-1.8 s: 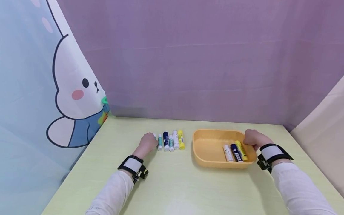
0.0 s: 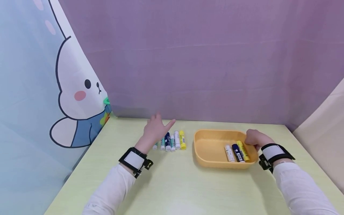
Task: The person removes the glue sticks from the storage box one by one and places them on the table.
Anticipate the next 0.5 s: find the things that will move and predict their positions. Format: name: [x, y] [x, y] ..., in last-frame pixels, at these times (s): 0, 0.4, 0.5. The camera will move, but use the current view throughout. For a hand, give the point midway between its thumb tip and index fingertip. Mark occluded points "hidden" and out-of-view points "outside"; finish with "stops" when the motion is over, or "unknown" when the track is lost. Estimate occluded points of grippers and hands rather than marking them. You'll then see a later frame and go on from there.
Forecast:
left hand: [166, 117] [178, 108] [182, 108]

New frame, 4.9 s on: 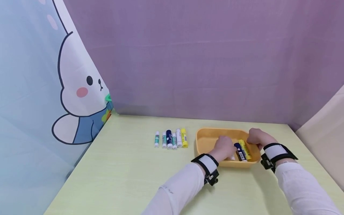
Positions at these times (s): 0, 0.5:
white glue stick: [232, 155] [226, 147]
left hand: [233, 149] [227, 142]

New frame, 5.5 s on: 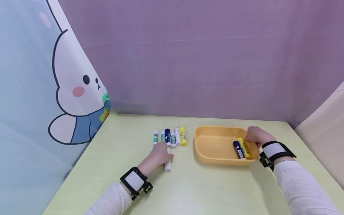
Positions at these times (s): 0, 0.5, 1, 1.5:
left hand: [170, 155] [169, 155] [170, 152] [170, 129]

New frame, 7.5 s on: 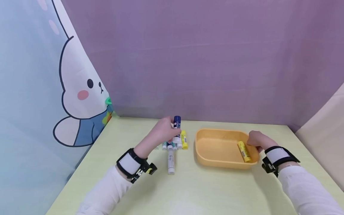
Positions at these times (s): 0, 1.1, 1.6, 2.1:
navy blue glue stick: [177, 128] [162, 155] [163, 157] [163, 160]
left hand: [176, 127] [161, 153] [162, 157] [163, 160]

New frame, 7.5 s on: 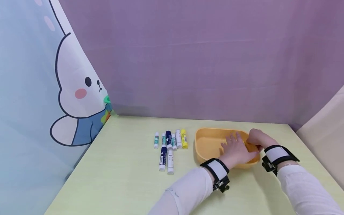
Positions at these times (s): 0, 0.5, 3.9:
left hand: [248, 142] [245, 145] [220, 141]

